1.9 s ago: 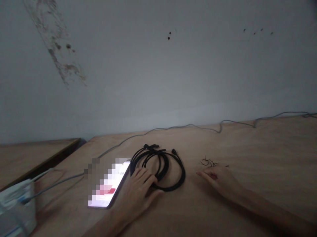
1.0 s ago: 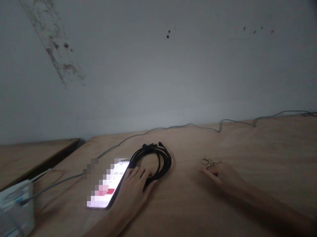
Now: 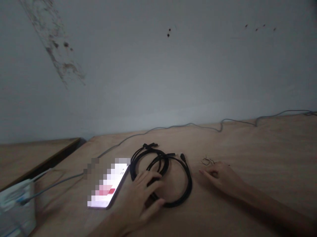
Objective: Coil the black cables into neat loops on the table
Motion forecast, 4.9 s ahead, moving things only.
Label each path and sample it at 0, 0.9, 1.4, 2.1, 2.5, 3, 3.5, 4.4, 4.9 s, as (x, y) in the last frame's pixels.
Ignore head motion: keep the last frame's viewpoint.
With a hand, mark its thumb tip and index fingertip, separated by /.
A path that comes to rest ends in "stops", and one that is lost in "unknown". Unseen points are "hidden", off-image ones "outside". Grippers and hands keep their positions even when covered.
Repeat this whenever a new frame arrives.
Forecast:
large black cable coil: (169, 180) (184, 194) (191, 200) (191, 206) (187, 206) (183, 205) stops
thin black twist tie: hidden hidden hidden hidden hidden hidden hidden (199, 162) (196, 169)
bunch of black twist ties: (208, 161) (208, 161) (208, 161) (211, 163) (210, 162) (211, 163) (212, 163) stops
left hand: (163, 201)/(166, 187) (161, 196)/(166, 183) (154, 182)/(160, 178) (163, 197)/(168, 191) (163, 195)/(164, 197) (162, 193)/(161, 196) (162, 194)/(162, 196) (158, 195)/(153, 198) (155, 197)/(152, 199)
right hand: (201, 170)/(211, 184) (198, 178)/(195, 173) (206, 184)/(198, 177) (204, 164)/(205, 166) (205, 165)/(204, 165) (204, 163)/(203, 165) (204, 169)/(202, 173) (207, 164)/(204, 164) (202, 168)/(199, 170)

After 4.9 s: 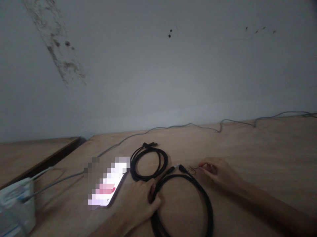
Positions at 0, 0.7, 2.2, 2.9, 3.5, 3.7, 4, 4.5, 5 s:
thin black twist tie: (196, 169) (198, 169) (192, 182) hidden hidden hidden hidden hidden hidden
left hand: (156, 196)/(152, 198) (155, 193)/(152, 195) (157, 190)/(151, 196) stops
right hand: (202, 168)/(199, 170) (209, 163)/(206, 165) (196, 179)/(193, 181) (192, 184)/(189, 185) (196, 178)/(195, 183) (196, 177)/(195, 181) (195, 179)/(195, 182) (193, 180)/(192, 182) (193, 177)/(189, 179)

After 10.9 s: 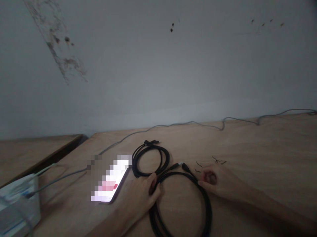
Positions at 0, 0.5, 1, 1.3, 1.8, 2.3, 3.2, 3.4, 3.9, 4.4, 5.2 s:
large black cable coil: (180, 203) (180, 203) (181, 203) (187, 205) (190, 210) (187, 210) (180, 208) (181, 207) (179, 204) (179, 205) (179, 202)
thin black twist tie: (198, 171) (198, 171) (198, 171) (198, 171) (198, 171) (198, 171) (197, 169) (197, 169) (198, 165) (198, 165) (205, 177)
left hand: (158, 184)/(153, 191) (159, 184)/(153, 191) (157, 187)/(153, 192) (166, 190)/(154, 199) (161, 183)/(160, 185) (162, 186)/(166, 180) (161, 189)/(147, 201) (161, 184)/(150, 194) (162, 183)/(148, 196) (155, 188)/(150, 194) (156, 183)/(150, 192)

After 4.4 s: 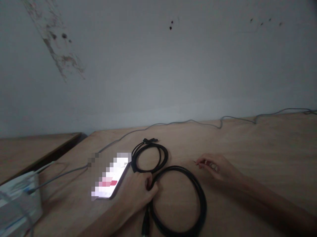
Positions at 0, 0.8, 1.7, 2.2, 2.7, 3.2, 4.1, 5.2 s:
large black cable coil: (177, 200) (177, 197) (177, 198) (178, 199) (179, 199) (180, 199) (184, 201) (184, 201)
thin black twist tie: (196, 163) (201, 174) (191, 179) (189, 181) (191, 181) (190, 180) hidden hidden
left hand: (154, 184)/(149, 190) (155, 180)/(149, 188) (153, 183)/(148, 190) (153, 184)/(149, 191) (154, 184)/(149, 190) (155, 183)/(151, 190) (164, 183)/(151, 199) (162, 178)/(153, 194)
right hand: (200, 164)/(197, 166) (201, 170)/(200, 174) (194, 174)/(189, 174) (196, 182)/(188, 183) (195, 181)/(189, 184) (192, 181)/(191, 182) (200, 183)/(196, 181) (191, 180)/(191, 170)

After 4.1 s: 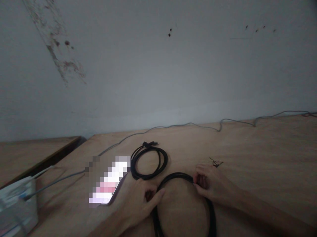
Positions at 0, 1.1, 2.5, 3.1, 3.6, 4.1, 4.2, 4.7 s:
right hand: (200, 187)/(196, 186) (191, 184)/(192, 174) (190, 183)/(191, 182) (194, 182)/(190, 181) (193, 179)/(190, 178) (191, 179)/(191, 181) (191, 180)/(191, 182) (191, 178)/(190, 179)

